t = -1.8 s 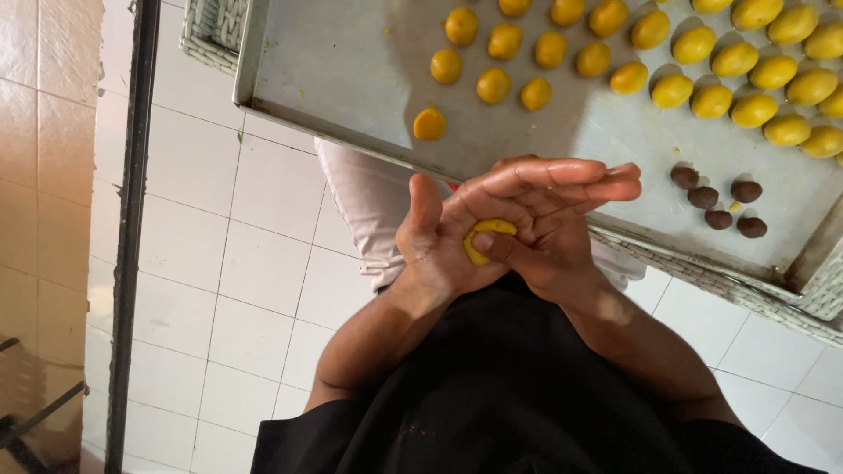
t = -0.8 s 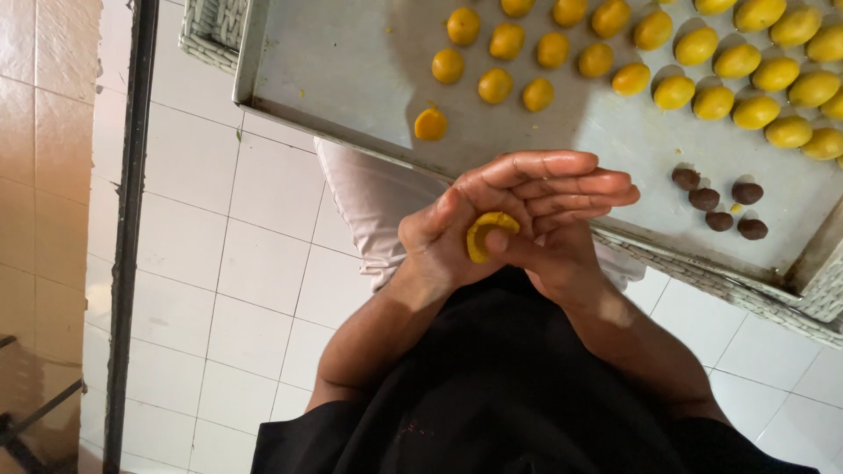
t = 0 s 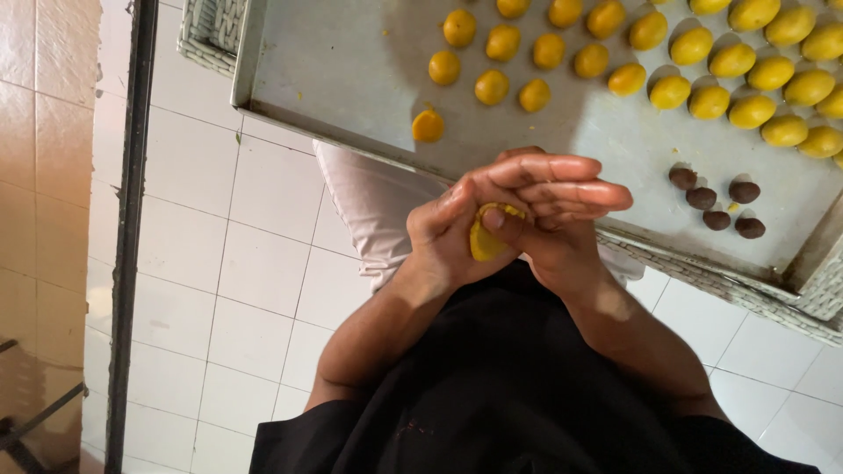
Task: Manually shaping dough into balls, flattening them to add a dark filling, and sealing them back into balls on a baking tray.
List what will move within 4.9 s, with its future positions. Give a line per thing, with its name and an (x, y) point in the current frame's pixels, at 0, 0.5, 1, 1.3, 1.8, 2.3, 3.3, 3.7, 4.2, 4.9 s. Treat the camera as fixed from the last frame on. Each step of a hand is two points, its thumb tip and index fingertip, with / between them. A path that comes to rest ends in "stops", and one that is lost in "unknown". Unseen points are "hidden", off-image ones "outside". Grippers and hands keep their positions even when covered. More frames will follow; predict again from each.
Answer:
yellow dough piece: (494, 232) (490, 237) (496, 231) (504, 231) (499, 226) (520, 237) (497, 238) (496, 235) (499, 230) (502, 238)
left hand: (473, 187)/(589, 173) (470, 186)/(590, 183) (448, 176)/(584, 174) (463, 189)/(598, 188) (440, 166)/(584, 168) (477, 197)/(625, 209) (433, 190)/(588, 180) (426, 189)/(587, 171) (423, 192)/(588, 164) (416, 200)/(597, 180)
right hand: (498, 221)/(509, 169) (509, 216)/(514, 171) (497, 261)/(510, 187) (489, 262)/(511, 182) (490, 256)/(507, 179) (496, 246)/(529, 182) (509, 230)/(514, 188) (516, 232)/(513, 184) (507, 245)/(516, 183) (501, 244)/(527, 182)

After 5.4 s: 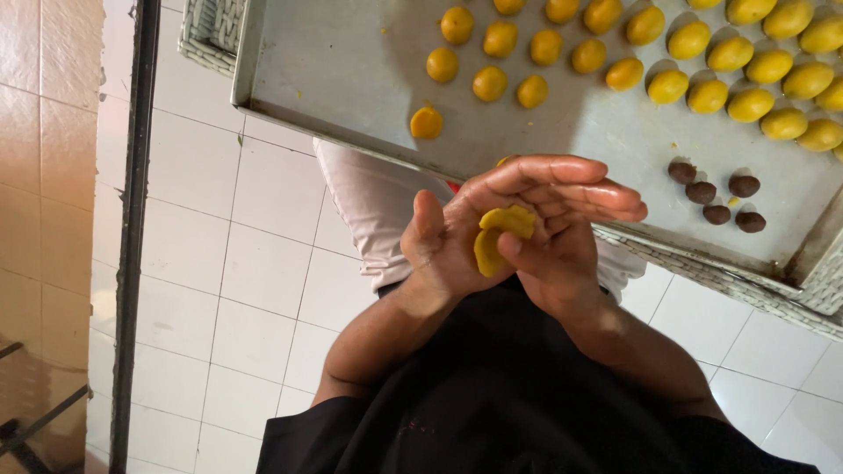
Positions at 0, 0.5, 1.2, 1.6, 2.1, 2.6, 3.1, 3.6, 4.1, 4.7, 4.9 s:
yellow dough piece: (502, 238) (501, 239) (509, 234) (515, 238) (510, 243) (496, 231) (530, 226) (554, 232) (562, 237) stops
dark brown filling ball: (744, 186) (744, 186) (744, 186) (744, 186) (744, 186) (744, 186) (744, 186) (640, 256) (563, 244) (561, 239) (560, 238)
left hand: (422, 194)/(595, 182) (427, 183)/(595, 185) (506, 201)/(601, 188) (507, 184)/(595, 186) (501, 192)/(593, 218) (472, 179)/(560, 188) (503, 167)/(579, 168) (541, 166)/(630, 165) (550, 171)/(651, 173) (555, 171)/(654, 172) (551, 166)/(648, 165)
right hand: (512, 247)/(532, 183) (514, 236)/(528, 177) (492, 256)/(505, 183) (486, 242)/(507, 183) (499, 240)/(519, 174) (523, 263)/(537, 160) (771, 234)/(796, 189) (628, 254)/(678, 245) (580, 243)/(597, 243) stops

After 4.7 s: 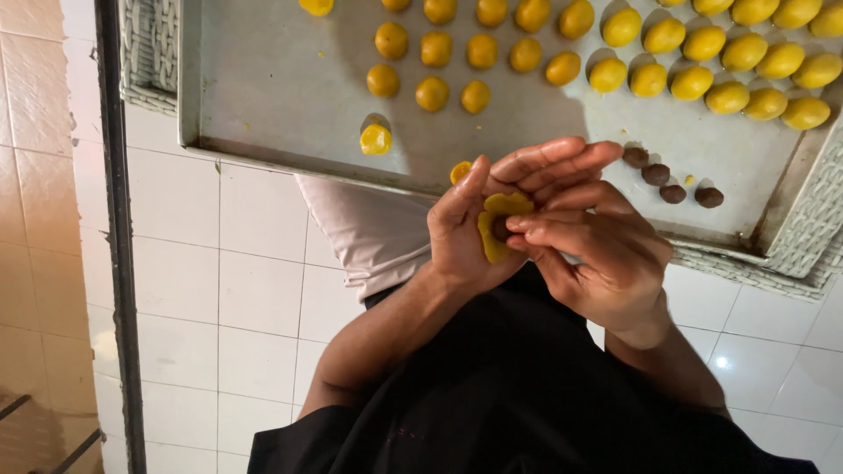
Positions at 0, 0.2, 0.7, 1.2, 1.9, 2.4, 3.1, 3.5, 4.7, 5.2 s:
yellow dough piece: (503, 225) (500, 224) (488, 210) (491, 205) (527, 191) (537, 193) (544, 198) (546, 200) (541, 204) (538, 202)
left hand: (484, 164)/(574, 150) (479, 159)/(566, 144) (447, 155)/(519, 135) (444, 160)/(513, 134) (487, 179)/(512, 127) (527, 206)/(519, 180) (533, 213)/(522, 202) (543, 217)/(537, 203) (523, 222)/(526, 190) (531, 219)/(525, 191)
right hand: (520, 228)/(528, 229) (523, 227)/(533, 227) (496, 245)/(512, 232) (507, 219)/(505, 193) (520, 214)/(536, 174) (536, 218)/(575, 183) (540, 215)/(579, 194) (534, 214)/(575, 196) (558, 206)/(597, 204) (544, 213)/(581, 202)

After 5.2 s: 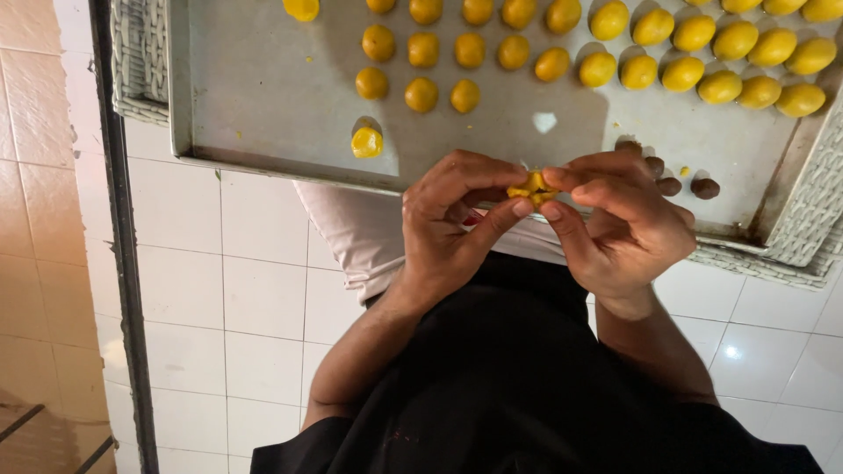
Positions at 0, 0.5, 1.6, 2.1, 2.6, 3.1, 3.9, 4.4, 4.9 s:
yellow dough piece: (533, 190) (535, 193) (532, 207) (523, 206) (519, 210) (523, 203) (528, 200) (523, 194) (519, 189)
left hand: (527, 208)/(520, 179) (528, 207)/(516, 178) (516, 216)/(524, 184) (521, 219)/(514, 189) (501, 213)/(516, 179) (509, 216)/(525, 179) (515, 209)/(536, 186) (517, 204)/(531, 179) (515, 198)/(528, 177)
right hand: (540, 201)/(578, 189) (534, 206)/(575, 185) (534, 232)/(580, 197) (524, 238)/(572, 207) (512, 245)/(568, 200) (514, 224)/(565, 193) (519, 226)/(559, 198) (523, 215)/(555, 189) (526, 205)/(554, 191)

